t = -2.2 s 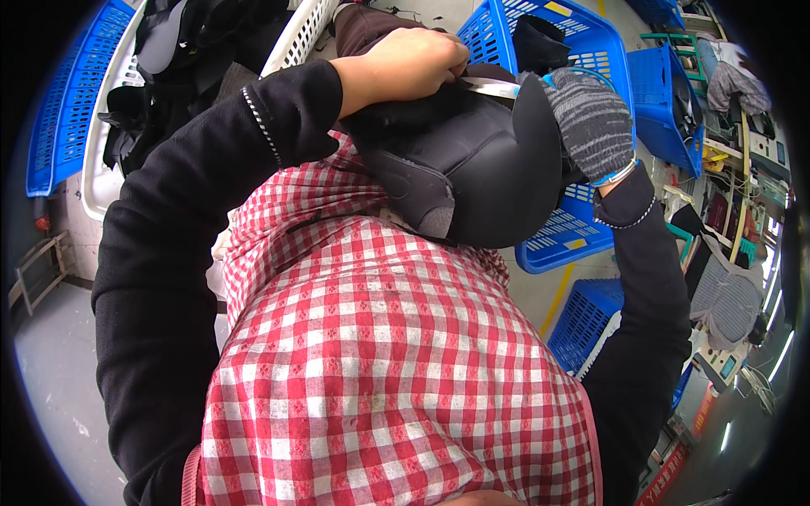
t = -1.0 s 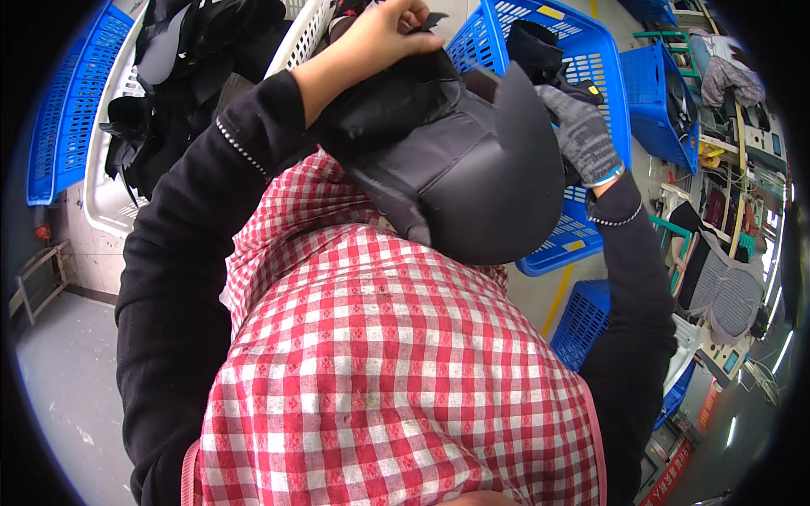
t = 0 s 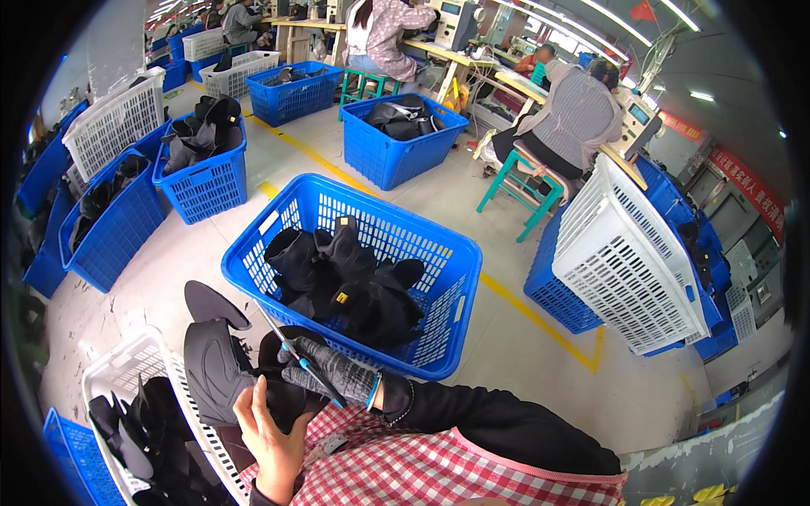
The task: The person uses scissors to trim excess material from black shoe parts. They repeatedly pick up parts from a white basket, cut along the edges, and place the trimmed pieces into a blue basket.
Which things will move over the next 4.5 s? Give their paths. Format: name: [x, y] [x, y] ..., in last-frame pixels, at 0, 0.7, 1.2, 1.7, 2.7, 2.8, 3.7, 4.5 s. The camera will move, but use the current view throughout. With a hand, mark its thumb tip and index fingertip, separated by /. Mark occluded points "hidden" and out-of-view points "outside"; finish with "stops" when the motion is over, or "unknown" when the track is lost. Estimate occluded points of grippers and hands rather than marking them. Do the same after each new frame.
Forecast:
black shoe upper: [230, 361] [200, 395] [226, 381] [234, 372] [244, 363] [246, 362] [229, 374] [231, 409]
blue-handled scissors: [289, 347] [251, 398] [289, 368] [303, 380] [305, 373] [306, 372] [297, 371] [283, 376]
left hand: [301, 422]/[263, 379] [220, 423]/[155, 398] [242, 405]/[185, 380] [240, 391]/[188, 355] [247, 384]/[195, 348] [247, 381]/[195, 346] [209, 353]/[192, 342] [240, 435]/[200, 401]
right hand: [295, 360]/[283, 354] [263, 386]/[254, 401] [297, 399]/[280, 374] [314, 402]/[300, 384] [317, 392]/[302, 371] [317, 390]/[302, 370] [311, 382]/[293, 367] [288, 370]/[279, 384]

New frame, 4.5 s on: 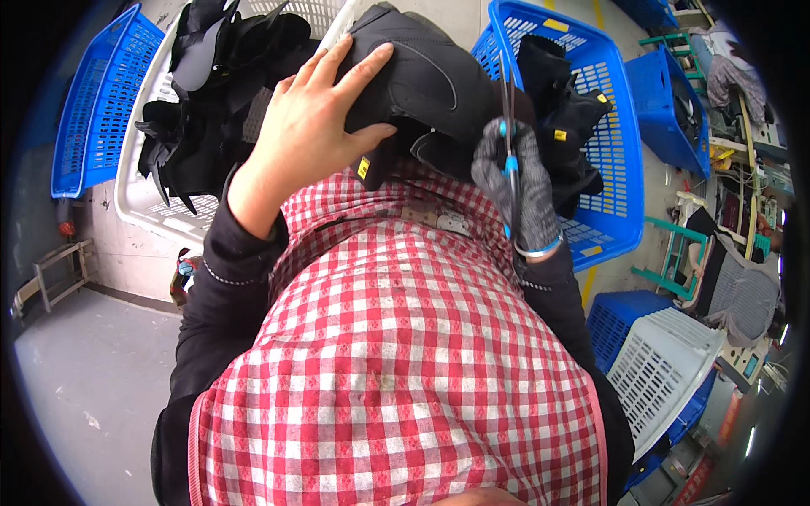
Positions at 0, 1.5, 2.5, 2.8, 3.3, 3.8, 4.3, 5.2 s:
blue-handled scissors: [508, 132] [480, 152] [473, 148] [458, 156] [443, 162] [446, 152] [501, 129] [517, 110]
left hand: [375, 124]/[392, 47] [378, 105]/[410, 45] [386, 104]/[411, 42] [352, 112]/[368, 72] [348, 116]/[363, 94] [352, 113]/[368, 97] [355, 109]/[370, 92] [386, 120]/[383, 139]
right hand: [519, 134]/[492, 131] [483, 182]/[472, 167] [481, 161]/[466, 160] [480, 165]/[454, 175] [449, 197]/[437, 186] [453, 170]/[442, 170] [519, 119]/[489, 130] [450, 153]/[468, 118]

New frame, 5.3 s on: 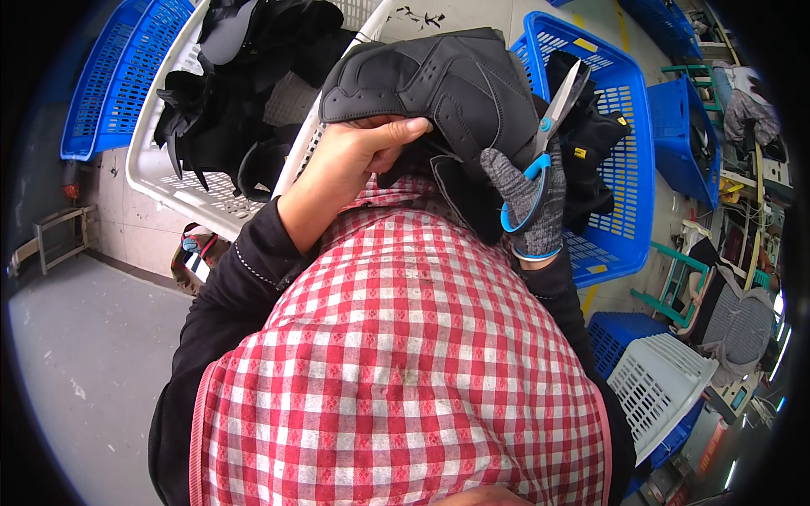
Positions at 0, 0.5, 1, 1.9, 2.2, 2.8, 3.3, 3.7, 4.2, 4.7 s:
black shoe upper: [445, 101] [453, 100] [462, 104] [503, 111] [507, 101] [483, 91] [473, 99] stops
blue-handled scissors: [547, 125] [555, 153] [505, 176] [592, 106] [681, 132] [546, 152] [516, 153] [515, 158] [516, 162] [518, 166]
left hand: [417, 122]/[422, 131] [440, 121]/[435, 113] [451, 124]/[450, 100] [456, 141]/[541, 89] [493, 102]/[501, 67] [510, 97]/[507, 71] [499, 109]/[497, 91] [500, 117]/[497, 100] [506, 123]/[500, 105] [508, 130]/[506, 112]
right hand: [480, 158]/[509, 121] [549, 180]/[539, 151] [500, 219]/[503, 178] [555, 152]/[571, 99] [641, 125]/[631, 100] [542, 172]/[529, 146] [528, 163]/[507, 149] [509, 181]/[502, 157] [501, 189]/[504, 163] [506, 190]/[506, 166]

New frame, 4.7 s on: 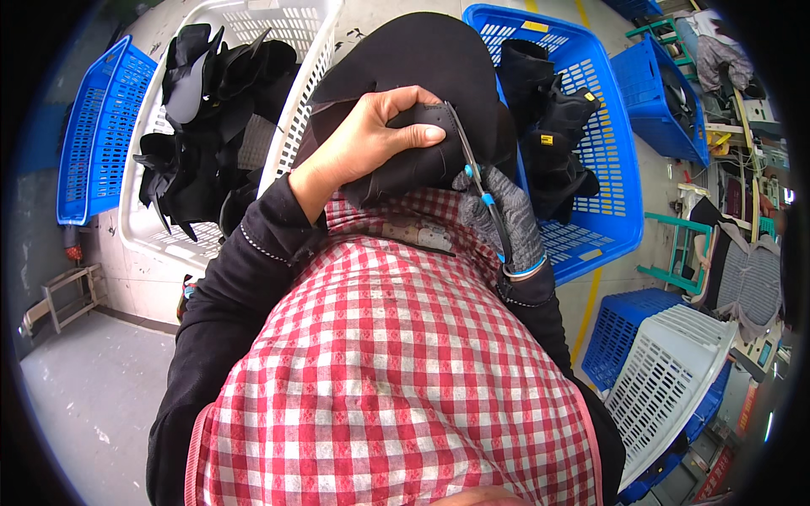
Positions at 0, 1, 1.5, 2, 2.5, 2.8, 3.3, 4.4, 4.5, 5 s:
black shoe upper: [408, 114] [438, 104] [441, 104] [440, 103] [439, 106] [439, 107] [434, 109] [434, 111] [432, 109] [427, 108]
blue-handled scissors: [471, 170] [470, 181] [474, 183] [476, 183] [478, 182] [476, 182] [483, 175] [494, 148] [517, 139] [467, 168]
left hand: [444, 138]/[443, 119] [428, 150]/[435, 119] [436, 148]/[441, 115] [433, 147]/[439, 118] [433, 119]/[454, 101] [432, 119]/[444, 109] [435, 121]/[443, 109] [435, 127]/[448, 115] [428, 119]/[448, 95] [424, 113]/[430, 101]
right hand: [463, 197]/[460, 173] [459, 210]/[452, 187] [460, 213]/[458, 186] [466, 212]/[466, 182] [478, 210]/[460, 196] [493, 210]/[459, 188] [491, 183]/[471, 176] [512, 175]/[459, 163] [541, 167]/[482, 148] [471, 182]/[453, 169]

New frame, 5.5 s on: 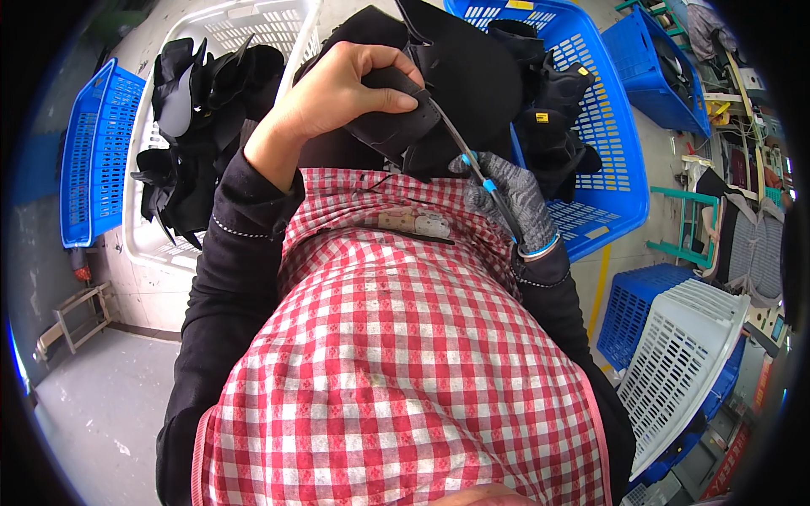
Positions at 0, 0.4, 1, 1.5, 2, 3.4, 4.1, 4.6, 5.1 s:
black shoe upper: [415, 95] [414, 91] [291, 134] [384, 148] [373, 139] [360, 111] [374, 110] stops
blue-handled scissors: [470, 158] [473, 156] [467, 97] [514, 115] [562, 109] [442, 85] [460, 120] [443, 156] [444, 154]
left hand: [412, 105]/[416, 88] [411, 96]/[428, 78] [324, 37]/[345, 26] [229, 74]/[231, 67] [378, 142]/[368, 75] [423, 121]/[385, 103] [411, 122]/[394, 93] [413, 119]/[396, 95] [409, 116]/[394, 94]
right hand: [471, 175]/[458, 160] [476, 184]/[454, 161] [440, 136]/[440, 123] [454, 153]/[472, 115] [564, 131]/[542, 100] [404, 138]/[418, 94] [436, 160]/[445, 114] [423, 186]/[424, 143] [425, 186]/[428, 143]

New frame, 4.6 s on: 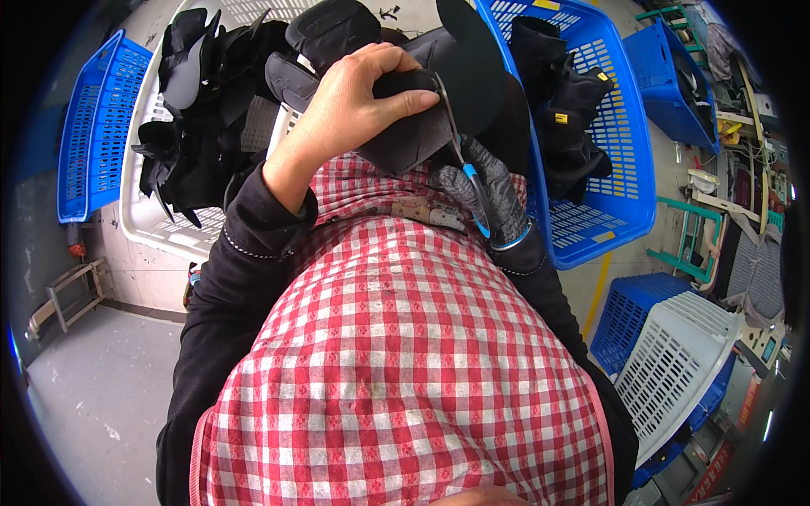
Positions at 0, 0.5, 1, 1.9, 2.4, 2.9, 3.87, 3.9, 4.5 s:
black shoe upper: [395, 89] [396, 88] [399, 94] [372, 109] [355, 101] [356, 100] [357, 105] stops
blue-handled scissors: [458, 144] [460, 142] [466, 141] [453, 91] [448, 137] [432, 142] [447, 145] [447, 144] [458, 133]
left hand: [433, 102]/[416, 76] [429, 99]/[414, 75] [444, 112]/[426, 81] [361, 107]/[362, 75] [356, 107]/[352, 69] [357, 100]/[352, 83] [358, 114]/[356, 91] [359, 115]/[357, 90] [375, 118]/[295, 22]
right hand: [435, 173]/[439, 129] [438, 173]/[444, 129] [445, 167]/[449, 131] [415, 155]/[414, 119] [439, 167]/[432, 139] [424, 176]/[415, 148] [447, 178]/[434, 162] [449, 179]/[436, 164] [460, 172]/[451, 147]

